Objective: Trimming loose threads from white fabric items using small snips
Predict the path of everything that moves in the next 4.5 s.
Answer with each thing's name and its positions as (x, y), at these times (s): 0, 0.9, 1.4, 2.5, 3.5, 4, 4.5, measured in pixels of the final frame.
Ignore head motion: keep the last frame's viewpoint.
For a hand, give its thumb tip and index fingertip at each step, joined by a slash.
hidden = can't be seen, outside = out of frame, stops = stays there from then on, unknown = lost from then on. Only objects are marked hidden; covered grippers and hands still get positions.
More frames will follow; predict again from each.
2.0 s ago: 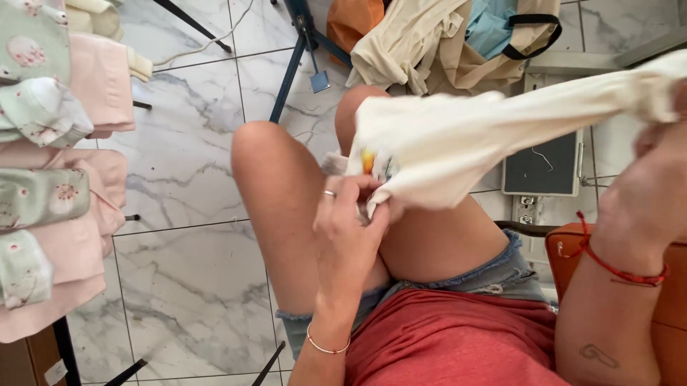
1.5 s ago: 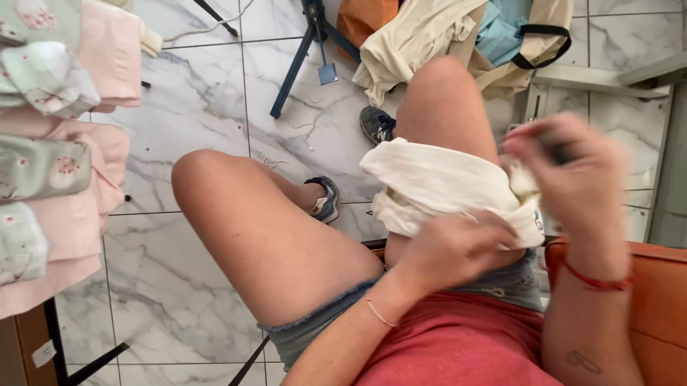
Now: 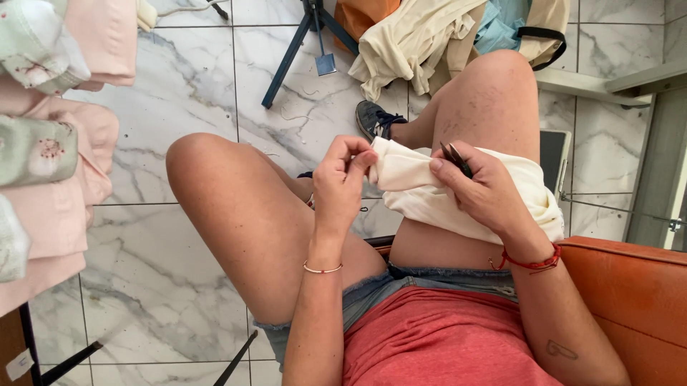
cream-white baby garment with cartoon print: (440, 195) (440, 193) (440, 191) (443, 190) (475, 182) (476, 182) (492, 184)
small green-handled thread snips: (456, 161) (459, 160) (467, 152) (464, 159) (406, 202) (407, 201) (433, 168)
left hand: (373, 148)/(372, 154) (340, 140)/(338, 147) (378, 158)/(377, 145) (385, 154)/(387, 154) (376, 158)/(377, 165) (377, 160)/(377, 168) (368, 159)/(372, 168)
right hand: (434, 161)/(433, 169) (436, 160)/(434, 169) (445, 155)/(441, 162) (440, 157)/(437, 164) (400, 177)/(385, 203) (400, 176)/(390, 205) (401, 173)/(415, 164)

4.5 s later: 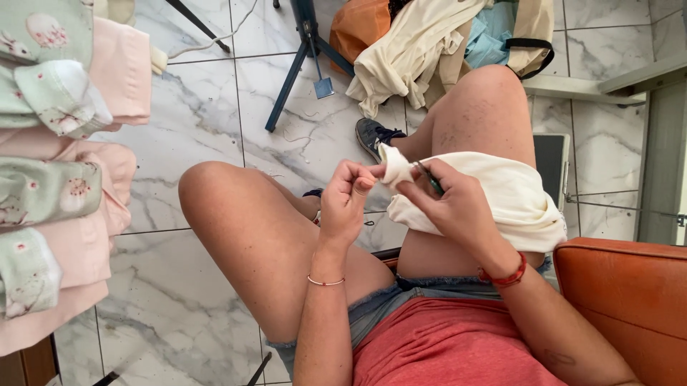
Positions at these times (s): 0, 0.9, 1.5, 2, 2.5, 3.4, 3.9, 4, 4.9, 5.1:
cream-white baby garment with cartoon print: (488, 191) (472, 185) (472, 186) (449, 203) (446, 206) (441, 202) (441, 210) (440, 210) (452, 215) (449, 217)
small green-handled thread snips: (429, 180) (409, 202) (415, 198) (473, 167) (447, 173) (468, 157) (449, 167) (448, 166) (444, 183) (431, 186)
left hand: (367, 175)/(371, 183) (355, 179)/(359, 185) (354, 177)/(358, 183) (390, 206)/(370, 169) (343, 164)/(337, 171) (399, 172)/(376, 140) (415, 183)/(405, 160) (411, 181)/(401, 158) (411, 177)/(413, 179) (408, 178)/(410, 182)
right hand: (399, 187)/(412, 177) (400, 176)/(390, 208) (407, 173)/(404, 205) (432, 180)/(450, 175) (412, 174)/(422, 173) (429, 160)/(436, 150) (423, 167)/(423, 172) (425, 166)/(426, 174) (439, 187)/(445, 191) (433, 185)/(443, 194)

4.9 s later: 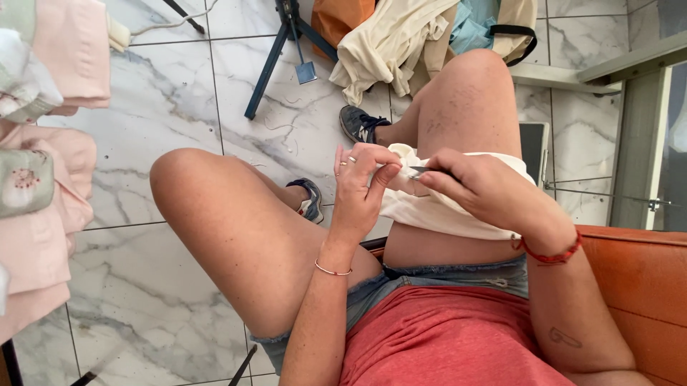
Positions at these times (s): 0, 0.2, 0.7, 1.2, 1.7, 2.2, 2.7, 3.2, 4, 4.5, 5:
cream-white baby garment with cartoon print: (440, 204) (437, 205) (438, 209) (437, 207) (475, 177) (434, 196) (436, 197) (434, 202) (435, 201) (442, 200) (449, 202)
small green-handled thread snips: (432, 170) (418, 173) (413, 181) (422, 174) (448, 168) (473, 162) (439, 165) (441, 154) (451, 153) (454, 148) (460, 154)
left hand: (398, 164)/(401, 167) (395, 166)/(397, 170) (398, 169)/(398, 178) (375, 162)/(381, 169) (385, 171)/(391, 176) (349, 188)/(333, 142) (354, 162)/(346, 143) (415, 171)/(394, 154) (415, 178)/(400, 155) (374, 160)/(390, 173) (395, 169)/(412, 182)
right hand: (427, 174)/(432, 179) (421, 172)/(431, 182) (414, 180)/(428, 189) (416, 181)/(424, 187) (389, 185)/(409, 190) (431, 178)/(461, 161) (403, 167)/(407, 154) (414, 153)/(419, 152) (424, 149)/(429, 155) (422, 158)/(425, 154) (441, 158)/(434, 173)

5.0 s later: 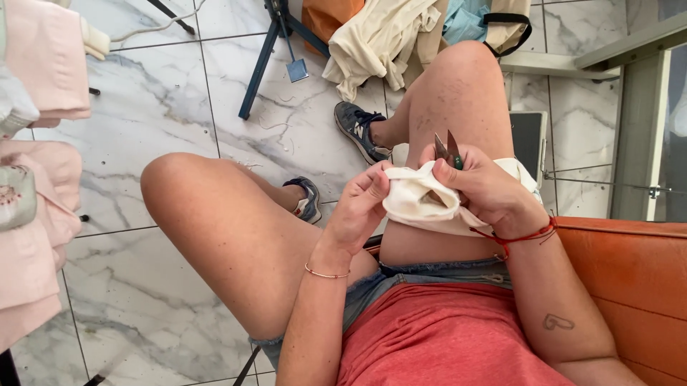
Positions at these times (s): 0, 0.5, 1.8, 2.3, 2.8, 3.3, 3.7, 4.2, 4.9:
small green-handled thread snips: (450, 152) (443, 149) (435, 161) (454, 141) (452, 158) (437, 151) (426, 152) (470, 168) (455, 172)
left hand: (384, 170)/(403, 183) (387, 183)/(392, 191) (409, 170)/(411, 158) (413, 169)/(408, 156) (391, 162)/(390, 153) (369, 161)/(372, 147) (378, 163)/(380, 150) (380, 182)/(387, 169) (395, 176)/(390, 165)
right hand: (431, 157)/(425, 172) (404, 169)/(412, 155) (429, 159)/(429, 152) (454, 143)/(447, 146) (423, 152)/(425, 142) (445, 150)/(424, 163) (428, 150)/(417, 171) (425, 172)/(428, 148) (424, 160)/(419, 156)

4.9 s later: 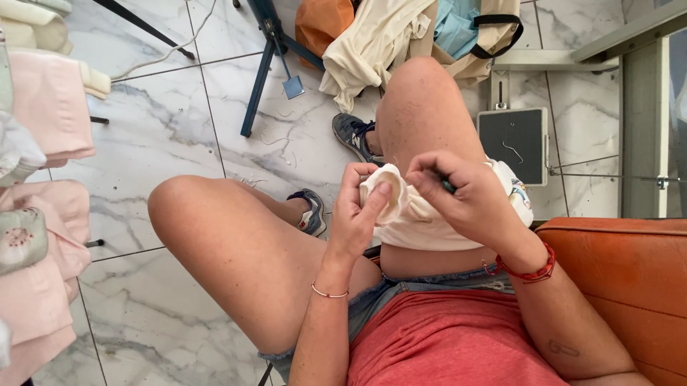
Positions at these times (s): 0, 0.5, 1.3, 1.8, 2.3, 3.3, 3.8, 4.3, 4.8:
cream-white baby garment with cartoon print: (424, 218) (425, 219) (430, 213) (425, 205) (426, 212) (420, 206) (426, 199) (430, 196) (436, 198)
small green-handled thread snips: (443, 181) (439, 173) (399, 202) (470, 141) (444, 181) (447, 180) (444, 151) (468, 127) (445, 143)
left hand: (387, 187)/(382, 177) (364, 179)/(389, 177) (364, 185)/(378, 179) (370, 181)/(375, 184) (362, 188)/(347, 195) (335, 180)/(347, 155) (381, 181)/(372, 156) (361, 171)/(335, 140) (392, 196)/(386, 211)
right hand: (412, 172)/(408, 168) (406, 175)/(407, 160) (381, 186)/(371, 182) (460, 150)/(455, 161) (411, 197)/(421, 186) (397, 201)/(406, 178) (418, 149)/(415, 167) (458, 118)/(437, 118) (418, 144)/(416, 144)

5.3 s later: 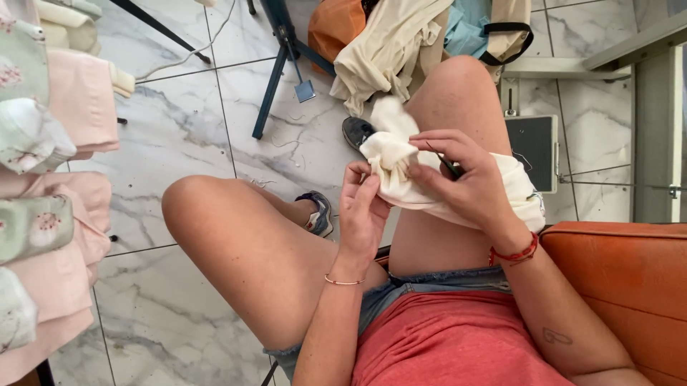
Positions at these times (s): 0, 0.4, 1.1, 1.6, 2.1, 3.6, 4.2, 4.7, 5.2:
cream-white baby garment with cartoon print: (440, 191) (442, 196) (449, 199) (448, 199) (446, 204) (443, 197) (437, 198) (453, 185) (451, 185)
small green-handled thread snips: (450, 166) (449, 157) (452, 162) (435, 161) (454, 177) (457, 176) (455, 171) (416, 198) (418, 187)
left hand: (371, 176)/(370, 173) (387, 176)/(399, 182) (397, 183)/(405, 191) (376, 180)/(383, 178) (403, 190)/(381, 176) (376, 175)/(374, 163) (381, 184)/(377, 168) stops
right hand: (408, 171)/(412, 142) (421, 164)/(415, 160) (423, 182)/(420, 189) (403, 178)/(411, 171) (423, 174)/(424, 174) (417, 191)/(420, 160) (430, 174)/(427, 166) (405, 203)/(408, 197) (415, 189)/(417, 193)

